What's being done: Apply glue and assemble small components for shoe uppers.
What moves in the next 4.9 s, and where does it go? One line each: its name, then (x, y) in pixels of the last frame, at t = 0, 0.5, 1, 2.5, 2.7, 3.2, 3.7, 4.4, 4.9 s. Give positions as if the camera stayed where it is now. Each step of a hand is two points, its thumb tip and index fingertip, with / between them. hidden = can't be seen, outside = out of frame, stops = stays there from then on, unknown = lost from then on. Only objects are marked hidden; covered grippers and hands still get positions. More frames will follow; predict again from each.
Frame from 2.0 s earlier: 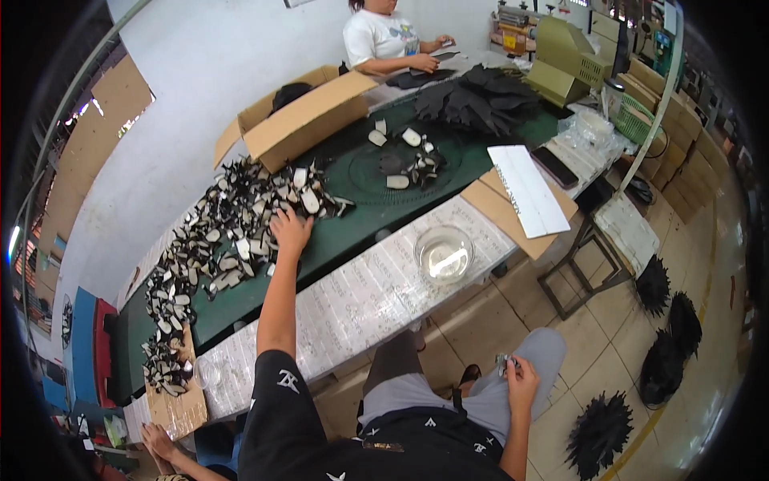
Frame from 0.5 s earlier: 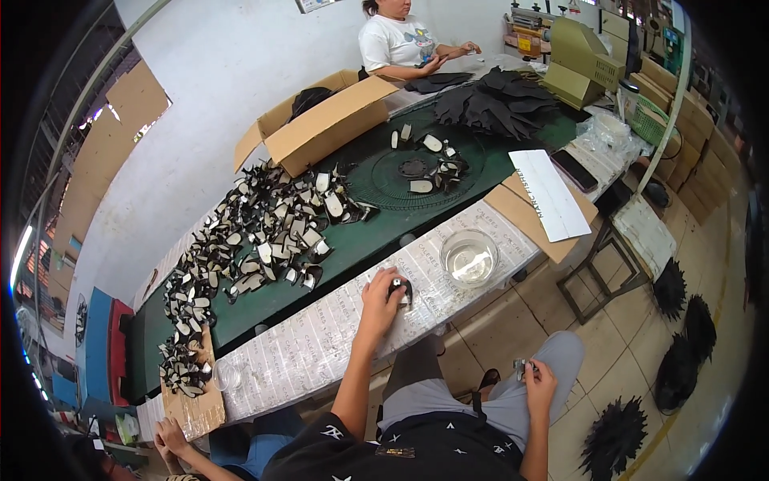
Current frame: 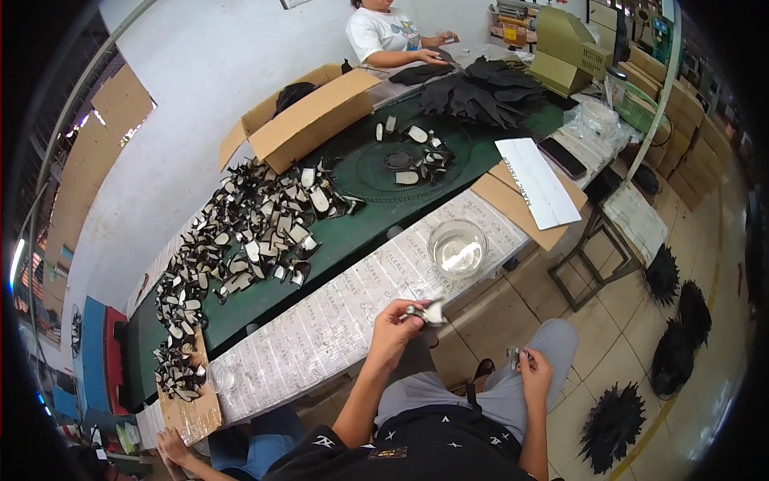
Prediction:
small grey hand tool: (517, 358) (507, 355) (498, 352) (495, 351) (493, 352) (492, 351) (505, 343) (495, 353) (510, 351)
black and white shoe heel: (427, 314) (468, 352) (464, 347) (471, 346) (470, 348) (473, 349) (478, 348) stops
left hand: (421, 318)/(417, 306) (456, 359)/(455, 331) (455, 355)/(463, 336) (460, 351)/(465, 339) (462, 354)/(467, 342) (466, 355)/(471, 343) (466, 354)/(470, 344) (463, 345)/(470, 340) (463, 344)/(469, 340)
right hand: (524, 355)/(525, 351) (516, 362)/(521, 346) (505, 361)/(512, 344) (508, 355)/(506, 341) (500, 359)/(504, 343) (496, 361)/(502, 345) (506, 355)/(514, 341) (503, 360)/(507, 344) (513, 359)/(522, 345)

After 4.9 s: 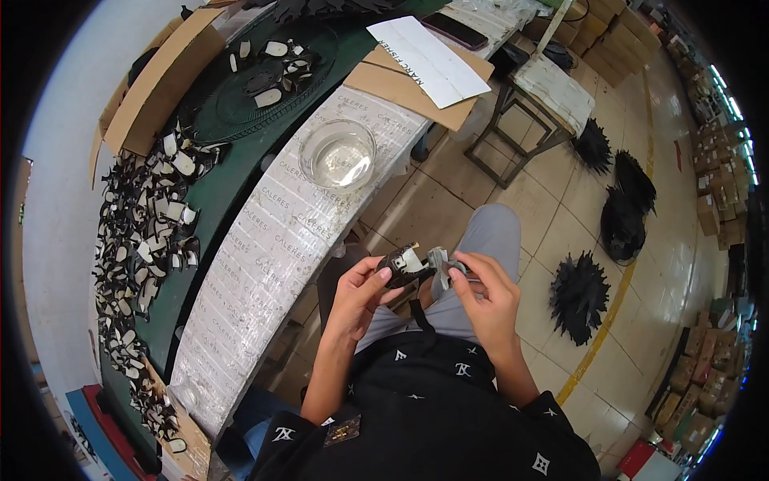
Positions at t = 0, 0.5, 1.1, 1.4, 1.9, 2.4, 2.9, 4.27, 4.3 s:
small grey hand tool: (446, 267) (448, 261) (463, 248) (465, 248) (448, 278) (461, 267) (482, 242) (466, 246) (465, 247)
black and white shoe heel: (404, 265) (407, 263) (412, 274) (419, 272) (412, 268) (411, 265) (411, 277) (264, 105) (264, 105)
left hand: (386, 270)/(392, 262) (387, 266)/(394, 259) (380, 278)/(397, 261) (394, 281)/(404, 263) (405, 274)/(406, 262) (396, 271)/(400, 261) (381, 278)/(395, 268) (190, 177)/(178, 167) (191, 181)/(181, 169)
right hand: (452, 275)/(457, 256) (454, 273)/(460, 252) (473, 248)/(471, 240) (483, 250)/(479, 240) (456, 286)/(463, 263) (469, 277)/(478, 258) (491, 245)/(494, 235) (474, 240)/(474, 236) (472, 241)/(472, 237)

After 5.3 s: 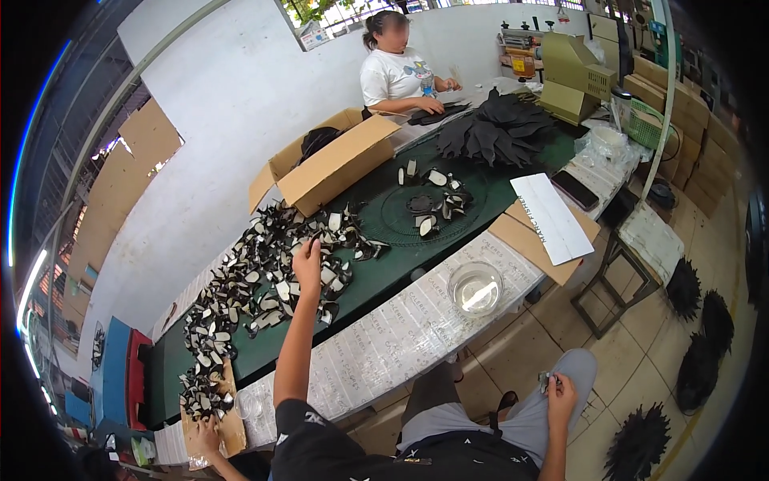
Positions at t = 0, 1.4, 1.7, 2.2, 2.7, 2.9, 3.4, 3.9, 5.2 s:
small grey hand tool: (549, 382) (511, 381) (523, 385) (512, 375) (516, 370) (511, 378) (525, 363) (517, 377) (530, 366)
black and white shoe heel: (311, 244) (493, 374) (492, 375) (490, 375) (489, 377) (490, 377) (492, 377) (481, 372) (487, 369)
left hand: (314, 245)/(314, 245) (486, 372)/(491, 359) (486, 374)/(491, 361) stops
right hand: (553, 377)/(555, 373) (521, 386)/(525, 369) (539, 385)/(533, 372) (519, 387)/(524, 369) (520, 382)/(527, 365) (515, 387)/(522, 368) (528, 377)/(537, 361) (524, 386)/(531, 368) (533, 379)/(542, 365)

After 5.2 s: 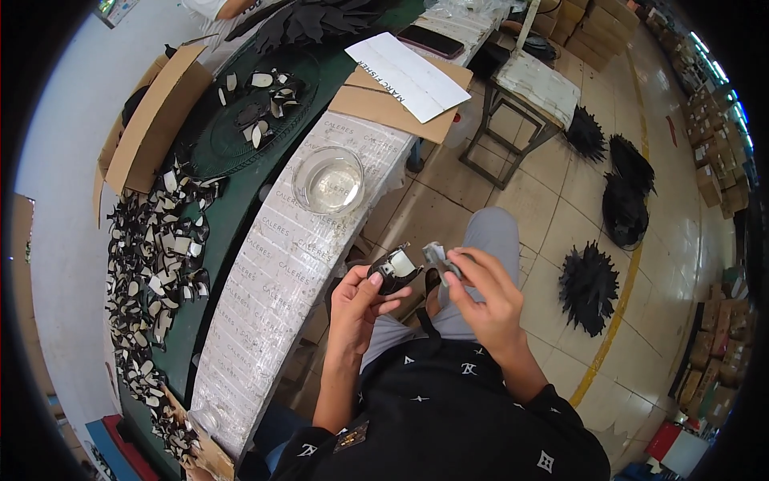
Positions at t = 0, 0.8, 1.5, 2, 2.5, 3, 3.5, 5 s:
small grey hand tool: (441, 261) (508, 306) (487, 275) (487, 234) (474, 230) (409, 252) (391, 268) (402, 260)
black and white shoe heel: (394, 269) (413, 394) (299, 151) (223, 106) stops
black and white shoe heel: hidden hidden hidden hidden (197, 217) (354, 261) (371, 259) (383, 264)
left hand: (375, 275)/(382, 273) (399, 469)/(413, 443) (263, 205)/(247, 187) (212, 231)/(195, 233) (199, 233)/(195, 227) (343, 278)/(339, 262) (366, 274)/(369, 259) (376, 276)/(380, 259)
right hand: (451, 276)/(456, 256) (523, 310)/(522, 292) (500, 275)/(497, 259) (496, 234)/(494, 223) (485, 230)/(482, 219) (428, 258)/(424, 238) (405, 282)/(402, 261) (417, 271)/(413, 249)

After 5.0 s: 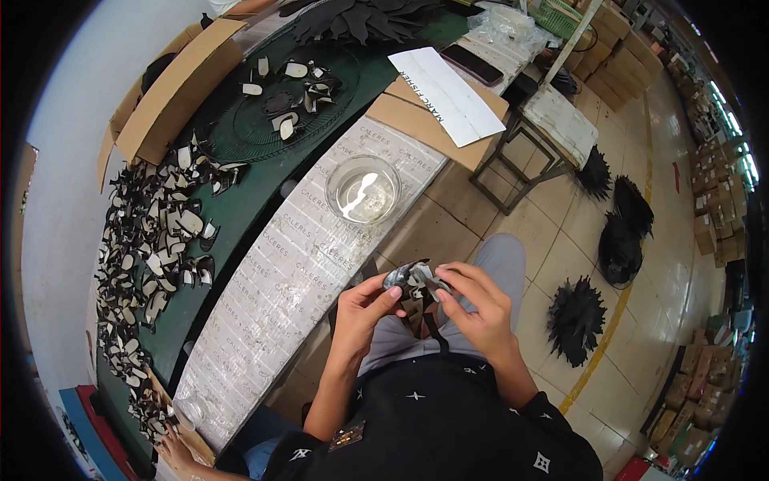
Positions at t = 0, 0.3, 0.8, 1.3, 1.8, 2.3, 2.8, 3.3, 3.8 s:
small grey hand tool: (430, 280) (429, 276) (449, 274) (432, 287) (451, 278) (450, 277) (448, 279) (443, 288) (438, 282)
left hand: (398, 291)/(402, 274) (400, 290)/(403, 273) (393, 287)/(401, 276) (391, 285)/(401, 278) (393, 284)/(401, 278) (392, 283)/(402, 279) (388, 282)/(398, 281) (394, 290)/(402, 284) (403, 297)/(407, 288)
right hand: (442, 292)/(443, 272) (442, 289)/(443, 271) (460, 281)/(464, 261) (446, 294)/(447, 273) (459, 288)/(464, 269) (457, 290)/(461, 270) (455, 292)/(459, 271) (455, 295)/(457, 274) (446, 297)/(448, 276)

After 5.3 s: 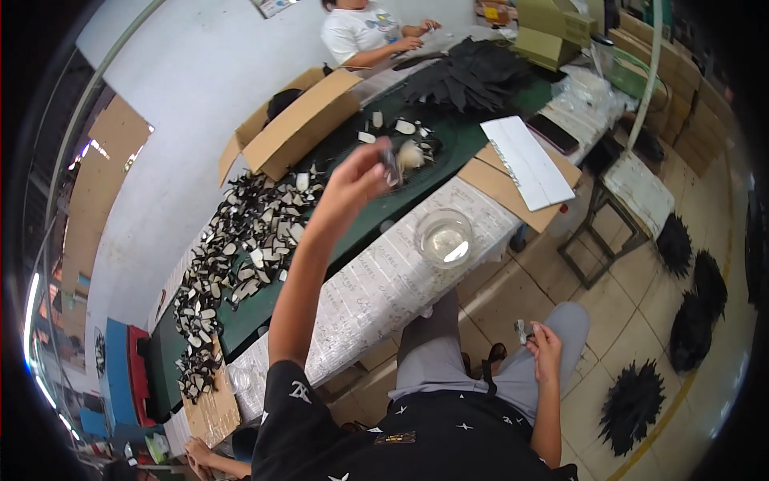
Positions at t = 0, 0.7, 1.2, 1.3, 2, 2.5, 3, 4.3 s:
small grey hand tool: (525, 332) (453, 315) (363, 263) (370, 263) (367, 272) (367, 267) (374, 270) (359, 267)
handful of black and white shoe heels: hidden hidden hidden hidden hidden (270, 217) (297, 202) (297, 202)
left hand: (388, 178)/(388, 162) (268, 232)/(270, 229) (233, 215)/(230, 211) (247, 193)/(243, 190) (302, 155)/(304, 152) (272, 215)/(279, 216) (298, 176)/(294, 173) (328, 173)/(333, 176)
right hand: (538, 327)/(532, 324) (467, 302)/(457, 298) (369, 255)/(360, 255) (379, 255)/(369, 255) (376, 265)/(370, 267) (376, 258)/(370, 255) (385, 263)/(379, 259) (369, 261)/(360, 256)

